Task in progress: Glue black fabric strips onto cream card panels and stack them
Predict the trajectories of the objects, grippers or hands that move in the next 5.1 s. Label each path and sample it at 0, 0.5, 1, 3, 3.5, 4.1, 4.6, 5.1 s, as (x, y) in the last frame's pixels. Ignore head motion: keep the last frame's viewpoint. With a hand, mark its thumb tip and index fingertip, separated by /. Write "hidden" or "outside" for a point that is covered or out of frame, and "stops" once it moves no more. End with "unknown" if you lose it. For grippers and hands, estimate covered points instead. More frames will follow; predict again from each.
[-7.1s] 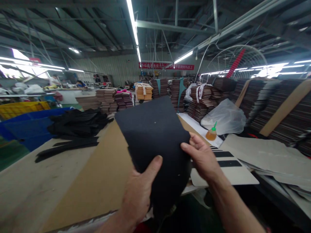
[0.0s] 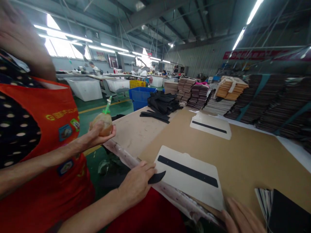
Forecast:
bunch of black fabric strips: (136, 179) (171, 183) (172, 183) (172, 211) (134, 167) stops
black fabric strip: hidden hidden hidden hidden (197, 161) (183, 158) stops
left hand: (152, 178)/(159, 174) (182, 213)/(181, 209) (188, 214)/(183, 213) (184, 216)/(185, 214) (159, 162)/(163, 161) (159, 166)/(163, 161) (160, 166)/(163, 161) (160, 167)/(162, 163)

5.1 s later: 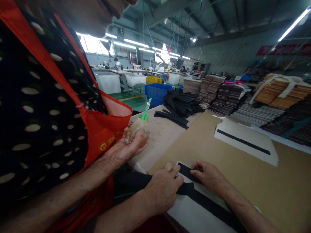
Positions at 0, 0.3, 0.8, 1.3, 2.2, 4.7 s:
bunch of black fabric strips: (143, 182) (146, 180) (145, 179) (144, 178) (143, 176) (188, 139)
black fabric strip: (207, 183) (219, 188) (214, 187) (212, 185) (210, 183) hidden
left hand: (176, 190)/(178, 184) (173, 187)/(178, 184) (170, 183)/(179, 182) (170, 183)/(179, 179) (177, 179)/(186, 171) (218, 148)/(217, 148)
right hand: (192, 172)/(194, 173) (225, 195)/(220, 188) (255, 212)/(260, 214) (253, 206)/(257, 208) (257, 208)/(248, 203) (280, 171)/(283, 166)

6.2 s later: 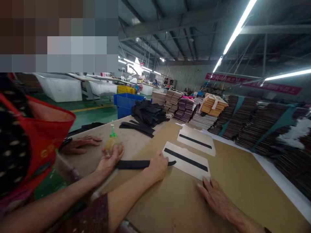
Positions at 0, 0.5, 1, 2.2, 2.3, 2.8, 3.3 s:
cream card panel: (187, 161) (182, 206) stops
bunch of black fabric strips: (141, 164) (105, 213) (111, 208) (118, 192) (117, 192) (120, 190) (122, 188)
left hand: (164, 165)/(166, 162) (141, 207)/(150, 198) (145, 205)/(155, 188) (147, 192)/(155, 188) (147, 193)/(154, 191) (152, 193)/(156, 187) (149, 190)/(156, 188)

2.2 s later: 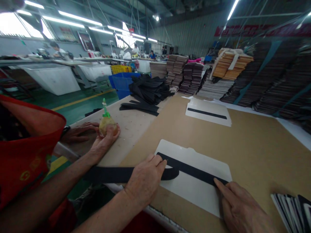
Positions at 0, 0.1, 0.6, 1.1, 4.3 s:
bunch of black fabric strips: (126, 175) (126, 175) (129, 172) (131, 170) outside
left hand: (158, 171)/(166, 166) (157, 172)/(165, 169) (163, 171)/(167, 165) (159, 169)/(167, 166) outside

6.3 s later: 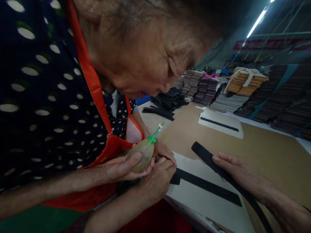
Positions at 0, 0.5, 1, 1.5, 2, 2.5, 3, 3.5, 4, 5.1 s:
cream card panel: (207, 192) (207, 192) (207, 192) (207, 192) (207, 192) (207, 192) (207, 192) (207, 192) (207, 192) (190, 180)
bunch of black fabric strips: (174, 177) (139, 171) (140, 171) (139, 171) (139, 170) (138, 168) (138, 168) (137, 167) (137, 167) (139, 160)
black fabric strip: (231, 179) (207, 165) (200, 166) (198, 166) (203, 166) (197, 165) (197, 165) (197, 165) (196, 164) (195, 161)
left hand: (171, 174)/(180, 174) (169, 169)/(174, 166) (168, 171)/(172, 166) (168, 171)/(170, 169) (167, 173)/(170, 170) (162, 171)/(170, 170) (160, 170)/(170, 170) (159, 171)/(169, 170) (160, 170)/(170, 168) (162, 162)/(171, 157)
right hand: (210, 156)/(211, 169) (184, 152)/(187, 159) (184, 157)/(182, 160) (183, 158)/(182, 161) (202, 170)/(195, 165) (225, 174)/(228, 176) (225, 172)/(229, 174) (226, 173)/(229, 174) (227, 174)/(227, 174) (245, 195)/(235, 181)

